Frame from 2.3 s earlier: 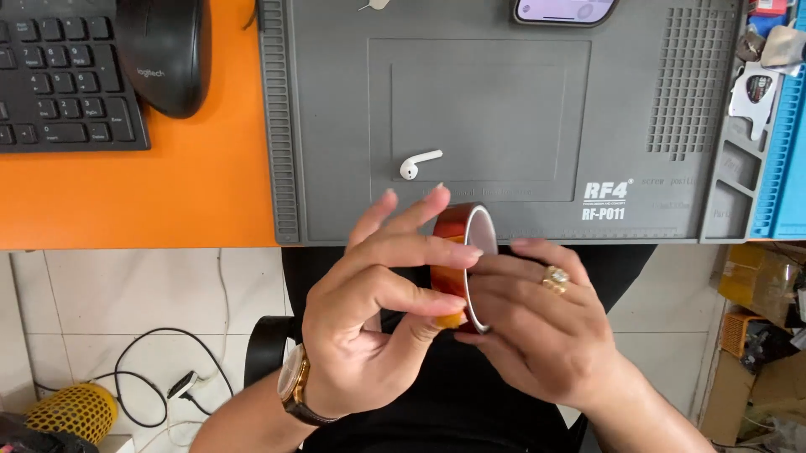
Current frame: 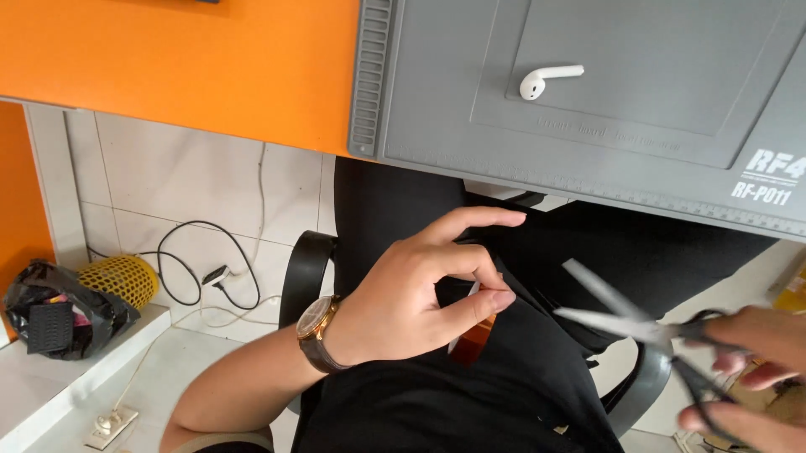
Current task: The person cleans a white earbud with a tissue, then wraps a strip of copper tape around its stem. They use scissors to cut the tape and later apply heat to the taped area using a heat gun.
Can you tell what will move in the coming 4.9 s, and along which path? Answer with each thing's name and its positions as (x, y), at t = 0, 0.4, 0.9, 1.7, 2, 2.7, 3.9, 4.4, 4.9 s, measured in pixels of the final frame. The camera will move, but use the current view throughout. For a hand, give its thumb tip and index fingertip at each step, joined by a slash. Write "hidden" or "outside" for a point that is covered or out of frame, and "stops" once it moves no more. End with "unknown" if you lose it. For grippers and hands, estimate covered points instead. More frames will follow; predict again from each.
roll of copper-colored tape: (474, 330) (472, 350) (468, 355) (465, 341) (478, 344) (474, 350) hidden hidden (444, 226)
black-handled scissors: (667, 337) (577, 353) (558, 345) (665, 345) outside outside stops
small cut piece of amber tape: hidden hidden hidden hidden hidden (506, 313) hidden outside outside
left hand: (503, 297)/(493, 307) (508, 322)/(491, 334) (505, 320)/(485, 331) (491, 295)/(471, 305) (499, 305)/(482, 320) (508, 309)/(514, 316) unknown
right hand: (672, 423)/(674, 335) (606, 420)/(615, 362) (589, 391)/(600, 367) (703, 387)/(684, 353) outside (520, 335)/(529, 287) unknown

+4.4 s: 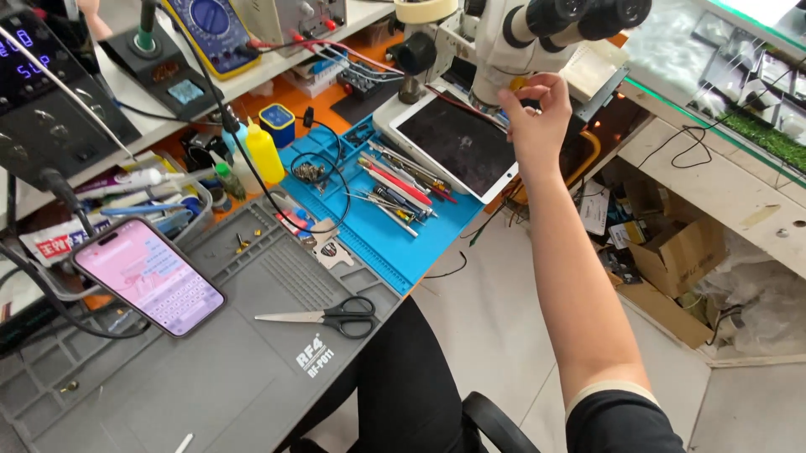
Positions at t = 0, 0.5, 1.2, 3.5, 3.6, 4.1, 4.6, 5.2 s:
white earbud: (184, 444) (184, 444) (184, 444) (184, 444) (184, 444) outside outside outside
white tissue: hidden hidden hidden (290, 415) (296, 434) outside outside outside
right hand: (502, 91)/(528, 88) (479, 263)/(479, 267) (401, 341)/(390, 312) (297, 400)/(299, 399) (296, 415)/(305, 408) (301, 451)/(304, 442) (289, 449)/outside outside

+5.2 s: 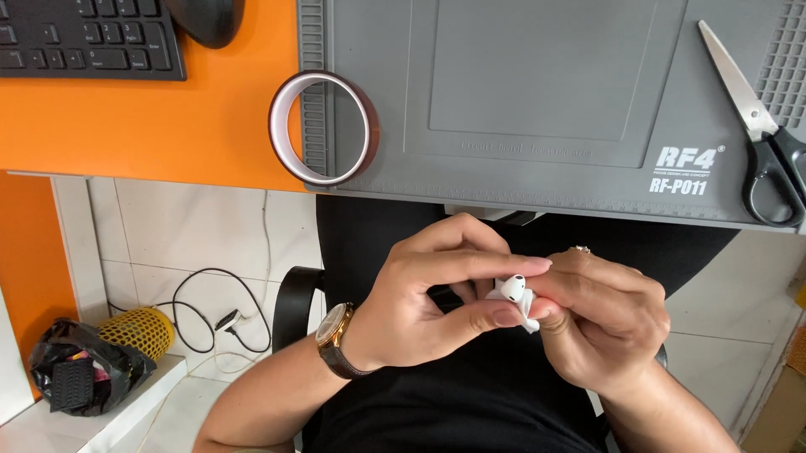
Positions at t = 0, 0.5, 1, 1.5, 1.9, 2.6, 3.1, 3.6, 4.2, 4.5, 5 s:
black-handled scissors: (763, 131) (763, 131) (763, 131) (763, 131) (763, 131) (757, 135) outside outside hidden hidden hidden
white earbud: (515, 291) (475, 275) (495, 309) hidden hidden (440, 259) (443, 272) (456, 262) (341, 224) (400, 230) (452, 221)
white tissue: (523, 308) (512, 288) (494, 270) (467, 284) (475, 318) outside outside outside (619, 106) stops
left hand: (519, 310)/(533, 257) (466, 281)/(493, 263) (493, 291)/(500, 303) (472, 302)/(477, 296) (487, 327)/(469, 340) (436, 284)/(420, 267) (440, 281)/(430, 261) (440, 261)/(447, 251) (348, 224)/(317, 221) (411, 247)/(373, 232) (436, 245)/(426, 233)
right hand: (535, 307)/(521, 284) (540, 282)/(515, 270) (513, 279)/(503, 260) (503, 305)/(474, 280) (510, 334)/(473, 313) (779, 197)/outside outside outside (501, 187)/(509, 164) (420, 265)/(414, 229) (448, 252)/(446, 230)

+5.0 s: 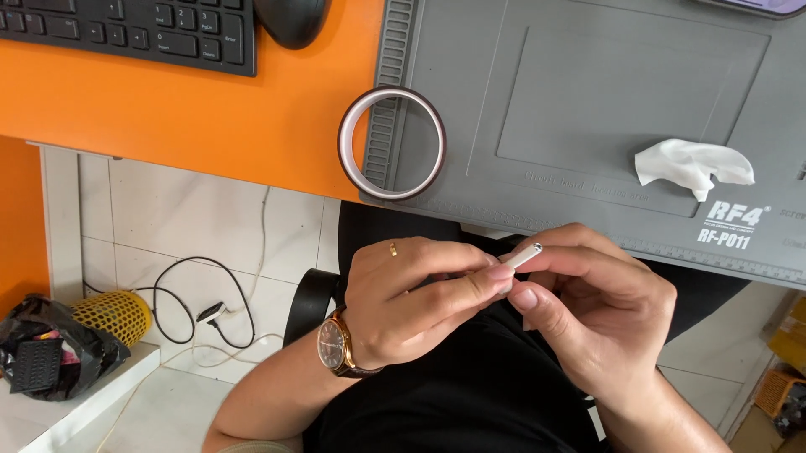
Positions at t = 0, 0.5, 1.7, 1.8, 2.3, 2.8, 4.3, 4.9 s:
roll of copper-colored tape: (392, 143) (392, 143) (485, 287) (490, 287) (488, 282) (502, 286) (550, 300) (628, 338)
white earbud: (520, 258) (531, 270) (553, 205) stops
left hand: (507, 281)/(508, 271) (524, 285)/(520, 257) (500, 352)/(482, 329) (502, 352)/(485, 327) (508, 338)/(492, 319) (503, 343)/(484, 294) (571, 363)/(567, 346) (581, 223)/(550, 215)
right hand: (516, 288)/(513, 266) (528, 288)/(539, 271) (536, 347)/(554, 298) (527, 337)/(544, 293) (543, 291)/(538, 296) (544, 326)/(540, 339) (576, 353)/(559, 334) (652, 368)/(638, 349)

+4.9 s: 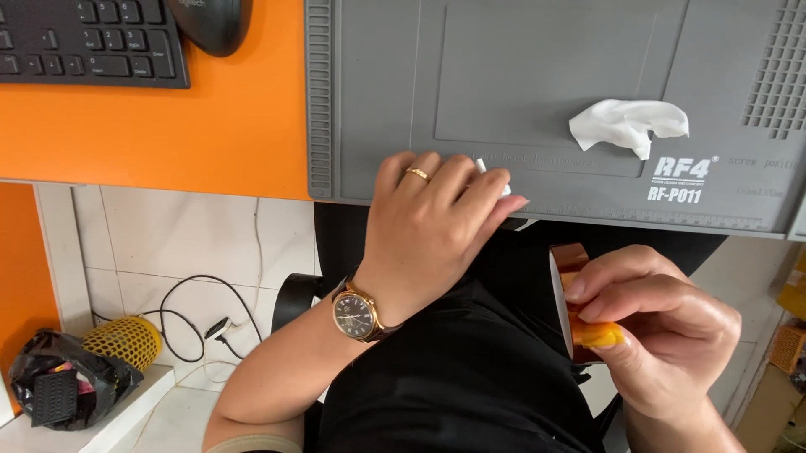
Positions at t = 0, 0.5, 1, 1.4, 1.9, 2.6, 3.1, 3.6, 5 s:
roll of copper-colored tape: (573, 302) (571, 315) (548, 318) (549, 316) (545, 312) (542, 316) (541, 315) (541, 315) (542, 278)
white earbud: (492, 179) (524, 293) (535, 338) (534, 336) (531, 330) (526, 326) (528, 323) (527, 323) (536, 328)
left hand: (523, 192)/(492, 188) (521, 329)/(532, 253) (519, 367)/(541, 321) (517, 362)/(541, 323) (518, 349)/(541, 317) (513, 346)/(533, 316) (513, 342)/(536, 312) (512, 340)/(536, 312) (521, 353)/(534, 321)
right hand: (598, 329)/(590, 313) (608, 340)/(588, 335) (562, 352)/(553, 340) (558, 340)/(555, 331) (548, 332)/(547, 329) (548, 336)/(538, 333) (549, 326)/(539, 326) (548, 326)/(542, 328) (544, 326)/(540, 316)

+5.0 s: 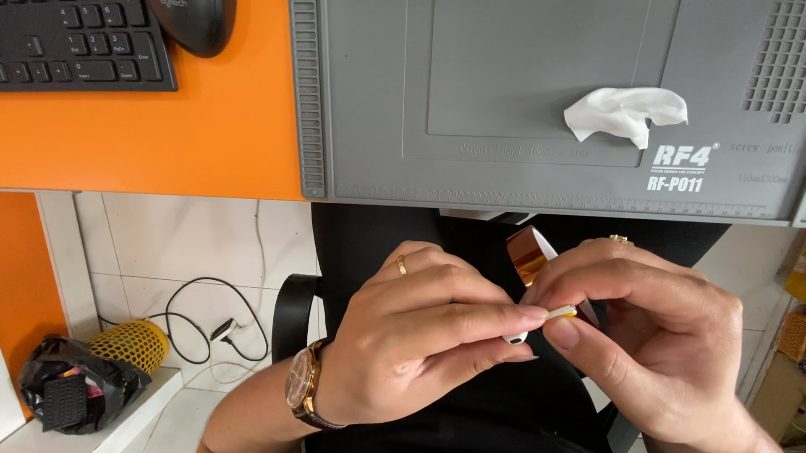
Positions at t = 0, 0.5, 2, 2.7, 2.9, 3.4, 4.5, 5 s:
roll of copper-colored tape: (544, 271) (526, 266) (520, 276) (530, 277) (526, 273) (525, 278) (521, 275) (515, 278)
white earbud: (539, 322) (538, 319) (528, 349) (551, 343) (547, 346) (526, 349) (529, 354) (541, 358)
left hand: (525, 348)/(537, 315) (528, 341)/(529, 332) (553, 339)/(564, 348) (533, 349)/(538, 329) (526, 354)/(523, 320) (524, 363)/(503, 326) (513, 354)/(525, 355) (512, 345)/(515, 386)
right hand: (547, 319)/(544, 310) (548, 310)/(537, 308) (548, 352)/(542, 327) (551, 359)/(549, 322) (552, 364)/(548, 326) (557, 352)/(549, 332) (552, 354)/(541, 339) (557, 344)/(550, 337)

